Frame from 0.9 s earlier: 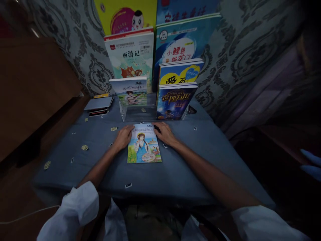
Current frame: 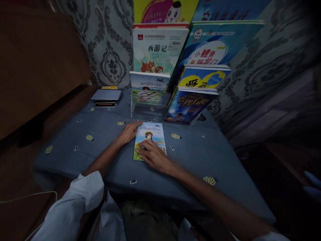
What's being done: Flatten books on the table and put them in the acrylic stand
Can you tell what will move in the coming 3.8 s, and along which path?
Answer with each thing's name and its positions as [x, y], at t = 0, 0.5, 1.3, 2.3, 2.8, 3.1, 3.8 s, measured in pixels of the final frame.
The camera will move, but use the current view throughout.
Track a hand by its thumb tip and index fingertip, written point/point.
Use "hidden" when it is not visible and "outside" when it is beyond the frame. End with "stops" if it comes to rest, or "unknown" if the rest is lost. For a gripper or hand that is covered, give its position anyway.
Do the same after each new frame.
left hand: [136, 128]/[143, 123] [137, 129]/[144, 124] [161, 135]/[166, 130] [146, 145]/[144, 132] [146, 154]/[147, 140] [143, 137]/[140, 128] [140, 123]/[141, 126]
right hand: [139, 155]/[134, 152] [152, 162]/[145, 154] [152, 160]/[146, 153] [149, 159]/[152, 140] [154, 159]/[155, 143] [161, 157]/[158, 146] [160, 149]/[160, 136]

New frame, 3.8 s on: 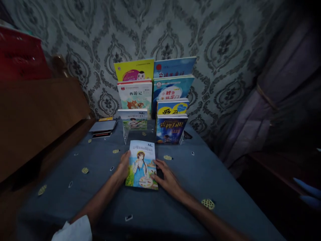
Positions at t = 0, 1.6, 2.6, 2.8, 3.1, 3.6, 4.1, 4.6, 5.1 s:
picture book with girl in straw hat: [142, 165] [134, 116] [135, 118] stops
right hand: [152, 174]/[151, 160] [145, 117]/[143, 118] [147, 122]/[145, 115] [146, 123]/[144, 116] [146, 123]/[145, 116] [145, 120]/[146, 110] [144, 120]/[147, 109] [145, 121]/[145, 111] [146, 121]/[145, 114]

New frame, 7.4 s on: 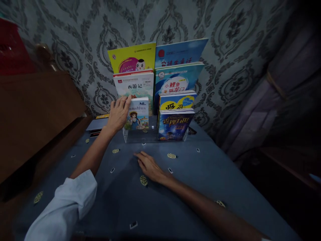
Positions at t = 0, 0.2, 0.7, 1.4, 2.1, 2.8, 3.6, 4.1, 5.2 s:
plain gray notebook: [97, 124] [97, 124] [97, 124] [100, 124] [99, 131] [107, 156] [146, 168] [145, 166] [147, 163]
left hand: [126, 108]/[131, 96] [125, 110]/[130, 96] [117, 133]/[120, 126] [108, 128]/[110, 124] [105, 138]/[107, 137] [115, 168]/[119, 165] [153, 188]/[156, 184] [136, 159]/[136, 150] [137, 156]/[136, 149]
right hand: [139, 160]/[131, 155] [140, 162]/[132, 158] [140, 162]/[132, 160] [140, 162]/[133, 162] [140, 162]/[133, 162] [140, 161]/[133, 160] [141, 164]/[135, 161] [147, 172]/[145, 158] [162, 163]/[160, 153]

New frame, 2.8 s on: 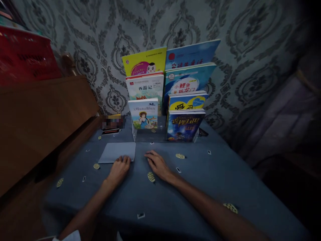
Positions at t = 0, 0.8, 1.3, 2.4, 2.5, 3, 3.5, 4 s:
plain gray notebook: [118, 153] [156, 166] [155, 165] [157, 165] stops
left hand: [125, 164]/[128, 162] [161, 185]/[164, 182] [144, 157]/[145, 149] [145, 154]/[145, 148] [148, 155]/[146, 148] [171, 163]/[168, 152] [142, 155]/[140, 148] [141, 155]/[140, 149]
right hand: [148, 159]/[141, 157] [150, 161]/[144, 158] [155, 170]/[154, 157] [171, 162]/[168, 153] [171, 162]/[169, 153] [175, 160]/[168, 151] [151, 168]/[147, 162] [156, 169]/[158, 154]

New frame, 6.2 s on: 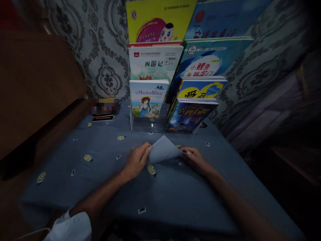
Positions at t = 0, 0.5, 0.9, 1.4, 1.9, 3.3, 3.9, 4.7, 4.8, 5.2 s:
plain gray notebook: [164, 150] [157, 154] [158, 159] [156, 159] [156, 158] [155, 158] [157, 158] [158, 159] [158, 159] [157, 161]
left hand: [151, 147]/[149, 156] [142, 137]/[143, 143] [143, 147]/[145, 144] [143, 150]/[147, 145] [148, 146]/[151, 141] [147, 152]/[150, 143] [153, 191]/[163, 180] [189, 204]/[191, 180] [189, 204]/[192, 187] [149, 156]/[146, 145]
right hand: [182, 151]/[177, 158] [170, 161]/[170, 167] [168, 163]/[172, 164] [169, 161]/[169, 155] [168, 159]/[164, 153] [165, 148]/[162, 140] [165, 148]/[162, 140] [166, 147]/[163, 138] [165, 149]/[163, 139] [164, 169]/[161, 152]

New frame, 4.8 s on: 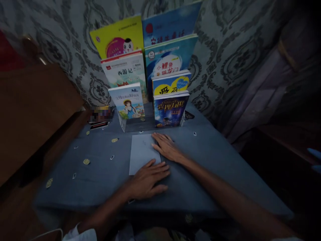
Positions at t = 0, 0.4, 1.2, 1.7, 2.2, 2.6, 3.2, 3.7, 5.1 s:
plain gray notebook: [144, 153] [145, 156] [144, 154] [142, 147] [134, 121] [125, 96] [128, 101] [130, 104] [130, 103]
left hand: [168, 187]/[174, 174] [137, 152]/[135, 143] [125, 137]/[133, 138] [133, 150]/[132, 137] [125, 125]/[118, 110] [120, 100]/[112, 88] [120, 103]/[116, 98] [118, 103]/[117, 101] [116, 101]/[117, 101]
right hand: [152, 144]/[151, 136] [151, 162]/[149, 147] [155, 151]/[154, 140] [154, 155]/[155, 140] [143, 122]/[142, 113] [137, 98]/[134, 94] [139, 104]/[137, 99] [140, 109]/[140, 102] [141, 110]/[141, 103]

